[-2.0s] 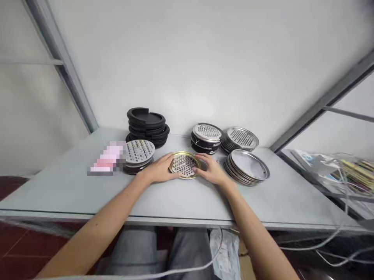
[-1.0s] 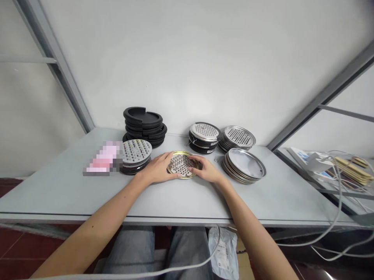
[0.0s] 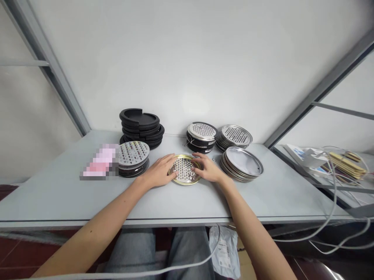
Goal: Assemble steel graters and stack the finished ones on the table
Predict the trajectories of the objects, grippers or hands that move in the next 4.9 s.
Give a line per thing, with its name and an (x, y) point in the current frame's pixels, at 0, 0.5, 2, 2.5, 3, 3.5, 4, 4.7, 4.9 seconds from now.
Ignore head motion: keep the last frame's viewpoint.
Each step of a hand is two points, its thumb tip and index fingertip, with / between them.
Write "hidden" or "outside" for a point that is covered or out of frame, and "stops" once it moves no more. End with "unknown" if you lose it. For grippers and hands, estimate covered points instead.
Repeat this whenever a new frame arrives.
gold-rimmed perforated grater disc: (185, 170) (179, 177) (183, 176) stops
left hand: (178, 173)/(180, 158) (181, 180)/(178, 161) (178, 194)/(179, 161) (180, 194)/(180, 161) unknown
right hand: (192, 169)/(190, 161) (188, 171)/(182, 164) (184, 169)/(182, 160) (183, 172)/(181, 161) (184, 171)/(180, 163) (185, 168)/(179, 165) (188, 167)/(183, 155) (185, 170)/(180, 164) (185, 169)/(181, 164)

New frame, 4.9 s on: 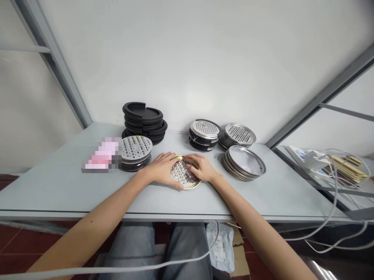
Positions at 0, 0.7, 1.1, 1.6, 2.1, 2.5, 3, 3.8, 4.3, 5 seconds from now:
small metal wire clip: (216, 158) (216, 158) (216, 158) (216, 158) (216, 158) (216, 158) (216, 158) (206, 156) (200, 156) (199, 155)
left hand: (181, 190)/(182, 158) (186, 173)/(176, 155) (182, 167)/(176, 158) (188, 191)/(188, 160) (181, 199)/(186, 161) (182, 198)/(186, 162) (182, 197)/(186, 162) (184, 191)/(184, 158) (181, 194)/(183, 159) (182, 196)/(186, 163)
right hand: (187, 166)/(183, 160) (198, 161)/(192, 159) (199, 161)/(191, 161) (196, 162)/(187, 163) (193, 164)/(184, 162) (191, 164)/(184, 163) (191, 168)/(184, 162) (199, 159)/(204, 155) (202, 157)/(201, 152) (198, 156)/(198, 155)

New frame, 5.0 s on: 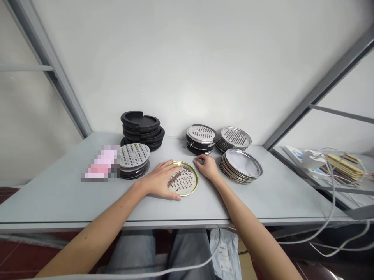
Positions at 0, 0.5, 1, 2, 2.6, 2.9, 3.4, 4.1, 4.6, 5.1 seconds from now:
right hand: (195, 161)/(195, 160) (186, 162)/(184, 161) (184, 164)/(181, 165) (185, 164)/(182, 167) (185, 164)/(180, 165) (185, 163)/(181, 164) (184, 163)/(181, 165) stops

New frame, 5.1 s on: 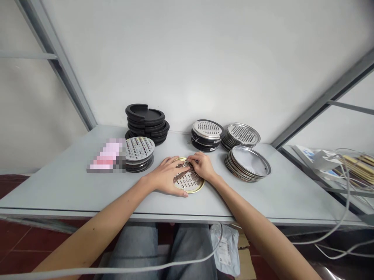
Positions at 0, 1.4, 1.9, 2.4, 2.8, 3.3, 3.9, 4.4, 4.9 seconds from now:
right hand: (190, 159)/(186, 162) (192, 162)/(187, 159) (192, 164)/(187, 160) (191, 166)/(187, 163) stops

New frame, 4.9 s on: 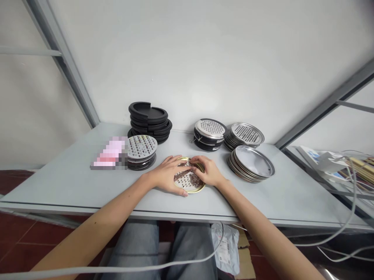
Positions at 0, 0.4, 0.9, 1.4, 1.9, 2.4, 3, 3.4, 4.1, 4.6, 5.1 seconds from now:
gold-rimmed perforated grater disc: (190, 175) (190, 175) (190, 175) (190, 175) (191, 174) (191, 173) (188, 161) (188, 161) (188, 163) (189, 158) (188, 158)
left hand: (185, 198)/(194, 168) (185, 198)/(193, 167) (184, 197)/(193, 168) (185, 198)/(193, 167) (185, 198)/(193, 167) (185, 195)/(191, 164) (185, 177)/(183, 149) (186, 176)/(180, 148) (185, 177)/(183, 149) (182, 169)/(183, 150) (181, 165)/(179, 151)
right hand: (193, 167)/(190, 163) (193, 166)/(189, 162) (192, 167)/(187, 164) (192, 167)/(187, 167) (198, 158)/(193, 157) (202, 160)/(194, 157) (205, 158)/(207, 158) (206, 158)/(207, 157) (200, 160)/(198, 156) (201, 158)/(199, 156) (202, 159)/(200, 160)

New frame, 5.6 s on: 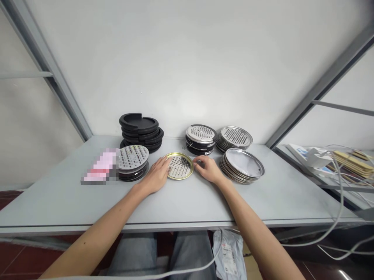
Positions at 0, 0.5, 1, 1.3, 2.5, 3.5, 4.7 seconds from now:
silver perforated grater disc: (237, 136) (237, 136) (237, 136) (235, 136) (190, 145) (181, 159) (179, 168)
left hand: (167, 170)/(172, 159) (164, 171)/(172, 159) (164, 170)/(173, 161) (164, 170)/(173, 163) (176, 171)/(166, 146) (178, 182)/(171, 146) (178, 185)/(170, 155)
right hand: (195, 164)/(192, 163) (197, 162)/(193, 159) (230, 138)/(229, 137) (231, 142)/(229, 144) (213, 144)/(209, 144) (199, 154)/(204, 149) (191, 158)/(187, 161)

